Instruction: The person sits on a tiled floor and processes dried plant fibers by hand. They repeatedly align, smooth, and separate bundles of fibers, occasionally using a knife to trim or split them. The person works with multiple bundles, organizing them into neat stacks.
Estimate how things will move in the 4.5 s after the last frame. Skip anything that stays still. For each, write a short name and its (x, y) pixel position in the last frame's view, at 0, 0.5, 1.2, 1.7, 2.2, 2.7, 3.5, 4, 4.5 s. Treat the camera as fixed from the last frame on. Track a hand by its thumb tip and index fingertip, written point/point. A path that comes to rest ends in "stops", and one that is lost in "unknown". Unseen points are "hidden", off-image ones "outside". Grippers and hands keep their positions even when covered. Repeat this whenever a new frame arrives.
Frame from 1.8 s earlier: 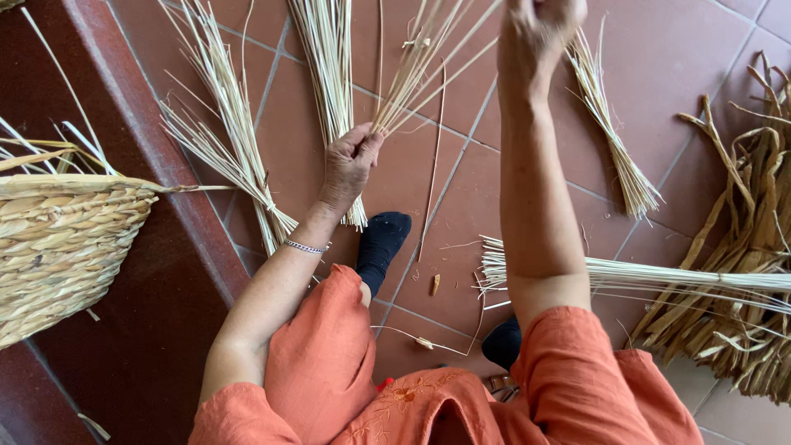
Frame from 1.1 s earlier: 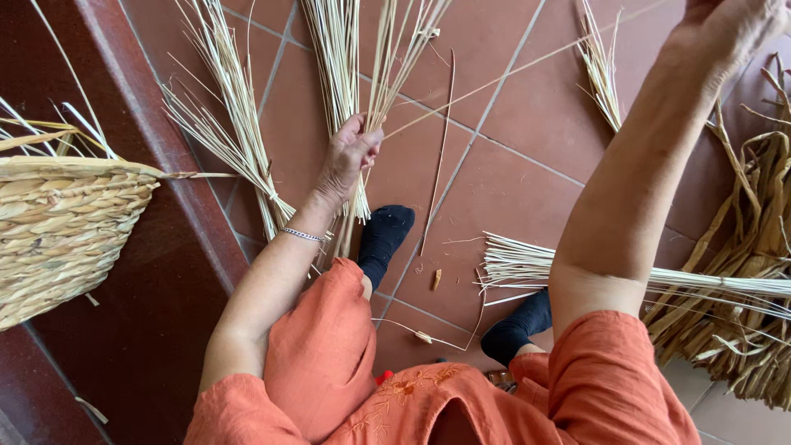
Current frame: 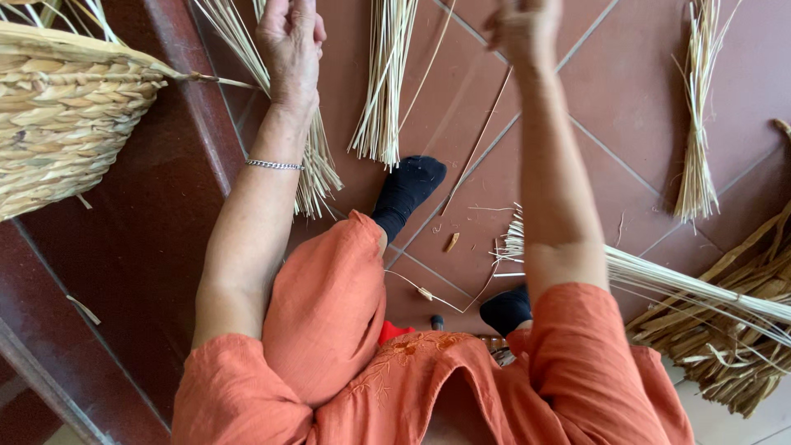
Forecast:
loose bunch of pale fiber strips: (282, 87) (293, 70) (394, 89) (357, 86) (339, 6) (470, 19) (678, 215) (593, 310) (605, 295)
small tied bundle of fiber strips: (697, 117) (697, 117) (697, 117) (697, 117) (697, 117) (696, 173) (694, 241) (629, 343) (632, 328)
single pale fiber strip: (498, 32) (452, 45) (482, 177) stops
single tan fiber strip: (482, 130) (482, 130) (478, 140) (509, 113) hidden hidden hidden outside outside
left hand: outside outside/(292, 3) (378, 16)/(380, 42) outside/(330, 13) (352, 14)/(362, 22) (473, 72)/(479, 70) (683, 251)/(670, 244) (594, 353)/(602, 335) (584, 348)/(606, 320)
right hand: outside (419, 40)/(425, 31) (460, 151)/(465, 153) (490, 97)/(493, 88) unknown

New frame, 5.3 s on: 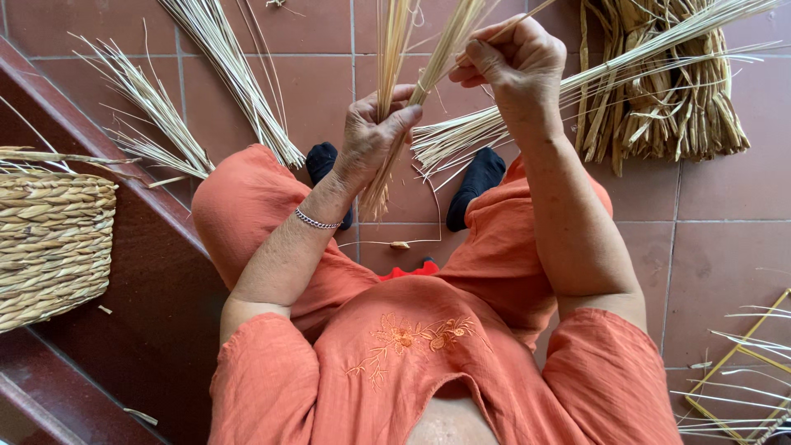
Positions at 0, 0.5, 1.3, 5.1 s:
loose bunch of pale fiber strips: (389, 68) (396, 69) (402, 70) (369, 92)
small tied bundle of fiber strips: (433, 74) (435, 69) (441, 69) (393, 119)
single tan fiber strip: (519, 20) (541, 33) (479, 31) hidden
left hand: (417, 110)/(421, 91) (421, 110)/(423, 85) (424, 110)/(426, 87) (379, 88)/(385, 77)
right hand: (473, 43)/(477, 42) (469, 46)/(476, 48) (456, 48)/(458, 47) (447, 78)/(452, 52)

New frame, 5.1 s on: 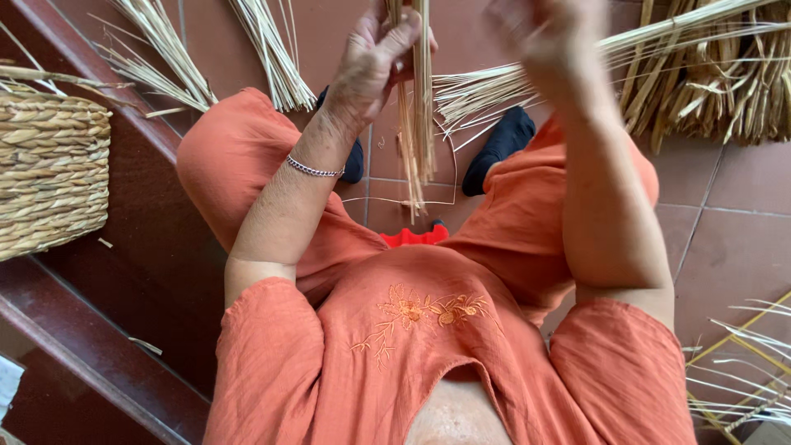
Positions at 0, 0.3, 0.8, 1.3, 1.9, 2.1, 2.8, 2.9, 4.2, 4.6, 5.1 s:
loose bunch of pale fiber strips: (397, 25) (386, 63) (373, 62) (364, 64) (360, 14) (367, 11) outside outside outside outside outside
small tied bundle of fiber strips: (421, 62) (404, 48) (390, 52) (378, 54) (392, 48) (399, 38) outside outside (374, 16) stops
left hand: (409, 20)/(418, 7) outside/(392, 10) outside/(388, 17) outside/(370, 15) (390, 15)/(392, 22) (407, 18)/(408, 17) outside outside outside (371, 1)/(385, 10) outside
right hand: (492, 15)/outside (422, 114)/(416, 82) (414, 104)/(415, 62) (415, 102)/(421, 95) (420, 84)/(425, 46) (407, 71)/(405, 58) outside outside (410, 17)/(417, 27) (408, 91)/(410, 83) outside

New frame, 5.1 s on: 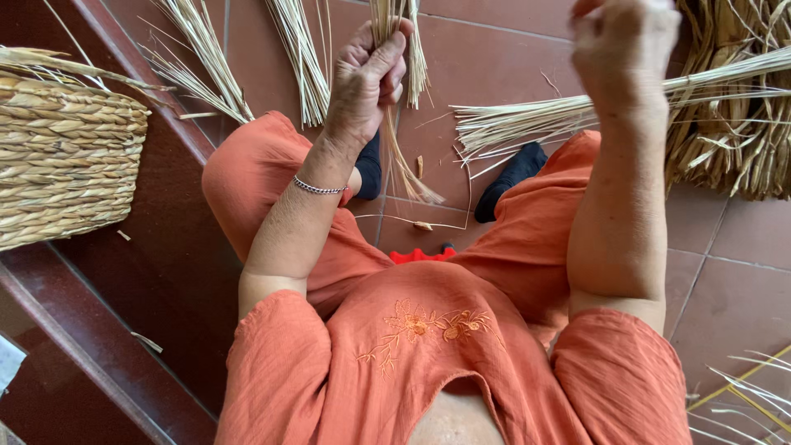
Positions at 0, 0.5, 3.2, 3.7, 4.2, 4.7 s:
loose bunch of pale fiber strips: (384, 27) (403, 31) (335, 3) outside outside outside
left hand: (401, 42)/(412, 35) (418, 57)/(429, 53) outside outside outside outside
right hand: (605, 12)/(589, 29) outside outside (435, 65)/(420, 66) (458, 71)/(447, 67) (467, 61)/(463, 61)

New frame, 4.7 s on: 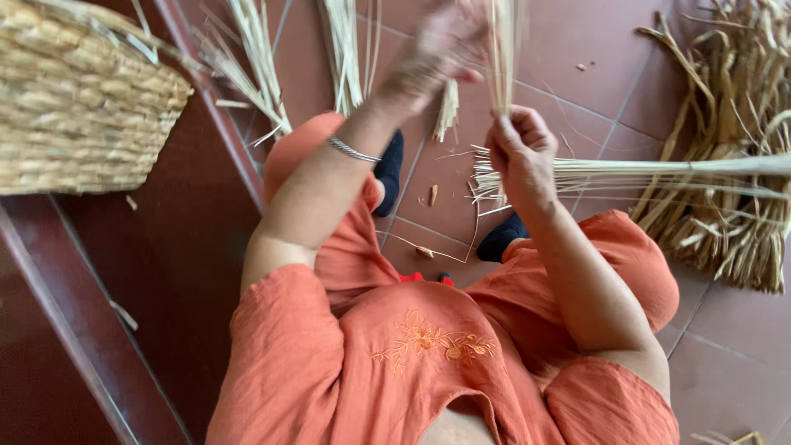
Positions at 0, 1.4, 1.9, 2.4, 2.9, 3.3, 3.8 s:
loose bunch of pale fiber strips: (501, 56) hidden (539, 144) (518, 148) (508, 158) (514, 155) (508, 107)
right hand: (501, 119)/(497, 118) (595, 165)/(559, 150) (565, 186)/(530, 152) (522, 205)/(512, 188) (542, 207)/(531, 200) (524, 207)/(514, 201) (577, 209)/(570, 206)

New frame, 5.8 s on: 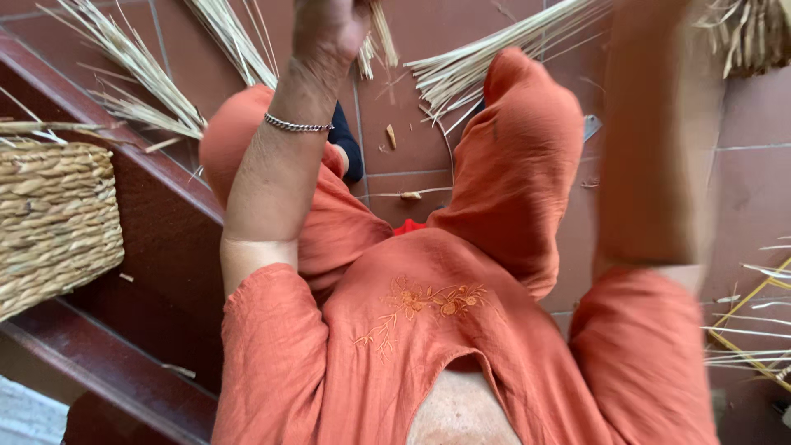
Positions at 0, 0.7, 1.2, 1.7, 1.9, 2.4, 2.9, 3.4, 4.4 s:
dark metal scissors: hidden (535, 225) (535, 225) (538, 218) (592, 223) outside outside (779, 174) (664, 51)

